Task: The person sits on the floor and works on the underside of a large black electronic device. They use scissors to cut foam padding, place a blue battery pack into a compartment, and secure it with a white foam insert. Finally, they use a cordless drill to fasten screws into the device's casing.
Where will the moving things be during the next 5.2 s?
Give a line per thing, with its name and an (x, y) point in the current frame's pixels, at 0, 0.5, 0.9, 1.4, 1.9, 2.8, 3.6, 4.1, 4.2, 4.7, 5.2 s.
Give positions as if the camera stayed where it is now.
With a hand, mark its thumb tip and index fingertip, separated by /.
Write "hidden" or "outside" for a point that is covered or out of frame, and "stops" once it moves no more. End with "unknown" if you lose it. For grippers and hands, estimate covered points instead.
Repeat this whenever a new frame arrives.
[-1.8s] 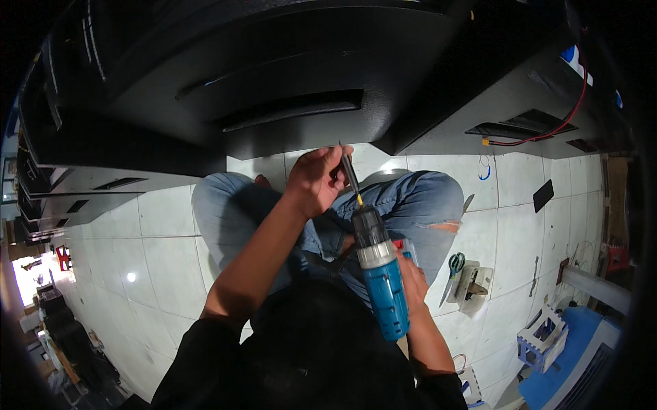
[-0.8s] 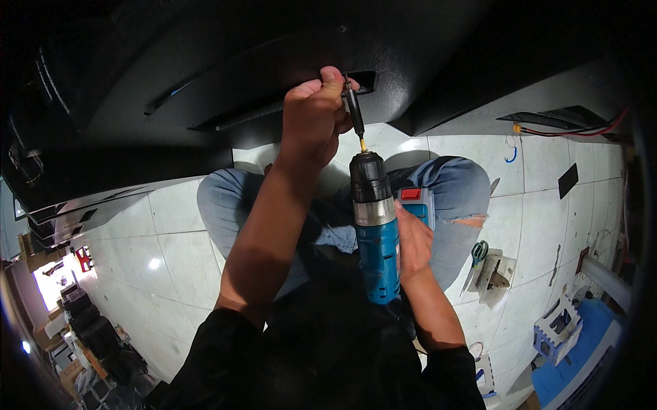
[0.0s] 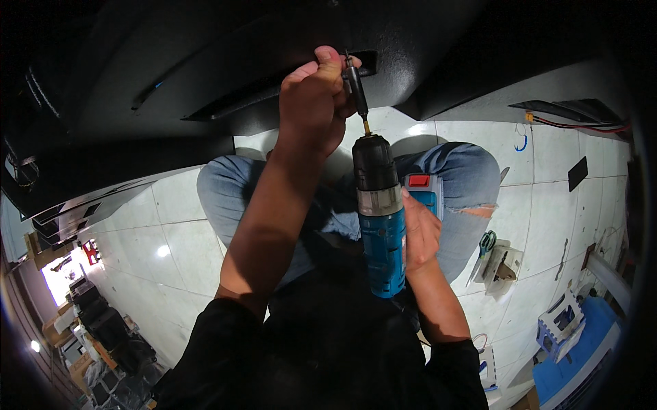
blue cordless drill: (381, 208) (383, 209) (383, 211) (379, 215) (381, 208) (391, 192) (373, 274) (368, 277) (364, 280) (386, 283) (329, 341)
small dark screw: hidden hidden hidden hidden hidden hidden (272, 166) (241, 168) (235, 170) (279, 130) (203, 222)
left hand: (326, 43)/(355, 60) (328, 43)/(357, 58) (331, 48)/(356, 59) (333, 42)/(347, 73) (339, 48)/(354, 68) (322, 184)/(323, 173) (259, 173)/(264, 159) (235, 181)/(245, 147) (229, 186)/(242, 144) (74, 55)/(81, 37) outside
right hand: (385, 215)/(406, 189) (383, 213)/(404, 189) (383, 214)/(404, 189) (372, 219)/(396, 192) (376, 209)/(397, 187) (398, 203)/(408, 169) (362, 286)/(368, 279) (357, 286)/(362, 281) (356, 290)/(361, 285) (351, 299)/(360, 289) (319, 346)/(319, 345)

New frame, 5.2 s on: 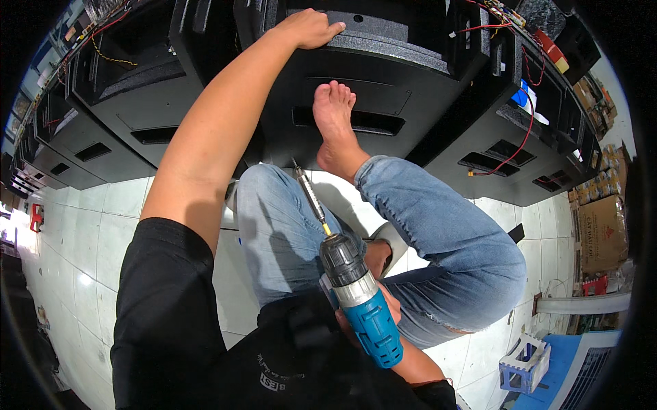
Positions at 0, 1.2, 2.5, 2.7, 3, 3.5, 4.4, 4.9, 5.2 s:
blue cordless drill: (357, 294) (342, 259) (318, 162) (316, 161) (310, 159) (307, 155) (314, 185) (374, 254) (371, 244)
small dark screw: (295, 163) (289, 133) (303, 81) (302, 78) (304, 76) hidden hidden hidden hidden
left hand: (345, 26)/(320, 33) (341, 23)/(316, 27) (339, 22)/(318, 24) (339, 21)/(318, 23) (343, 22)/(323, 22) (338, 19)/(326, 20) outside (314, 179)/(308, 164) (318, 153)/(308, 138)
right hand: (344, 306)/(348, 299) (327, 283)/(333, 262) (306, 184)/(319, 159) (301, 186)/(315, 162) (303, 176)/(324, 143) (293, 175)/(314, 146) (303, 208)/(328, 171) (367, 268)/(372, 257) (370, 252)/(378, 228)

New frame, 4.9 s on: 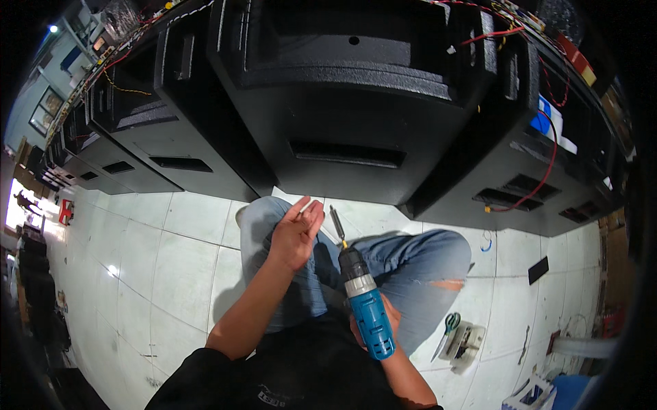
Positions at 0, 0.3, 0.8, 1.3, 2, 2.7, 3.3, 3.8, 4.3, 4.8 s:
blue cordless drill: (363, 295) (358, 287) (353, 281) (341, 273) (316, 245) (308, 237) (307, 239) (302, 238) (300, 231) (300, 224)
small dark screw: hidden (316, 198) (306, 196) (300, 189) (325, 164) (314, 159) (315, 159) (315, 157) (312, 150) hidden
left hand: (309, 216)/(307, 199) (310, 192)/(305, 173) (301, 187)/(301, 170) (297, 178)/(302, 165) (330, 154)/(334, 150) (347, 147)/(345, 146) (352, 152)/(348, 148) (349, 147)/(347, 149) (348, 148)/(348, 145) (346, 158)/(348, 154)
right hand: (355, 308)/(361, 298) (357, 294)/(367, 271) (354, 290)/(357, 268) (347, 279)/(348, 257) (312, 277)/(315, 230) (303, 266)/(306, 223) (302, 267)/(305, 224) (298, 264)/(303, 222) (289, 258)/(305, 213) (286, 253)/(307, 204)

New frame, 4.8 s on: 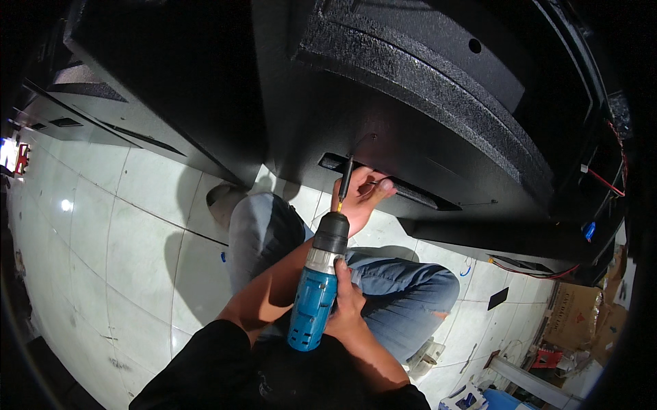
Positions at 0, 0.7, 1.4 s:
blue cordless drill: (320, 274) (347, 319) (386, 343)
left hand: (389, 183)/(388, 174) (312, 232)/(301, 235) (401, 228)/(404, 224)
right hand: (294, 301)/(340, 257) (347, 337)/(356, 314) (370, 364)/(391, 338)

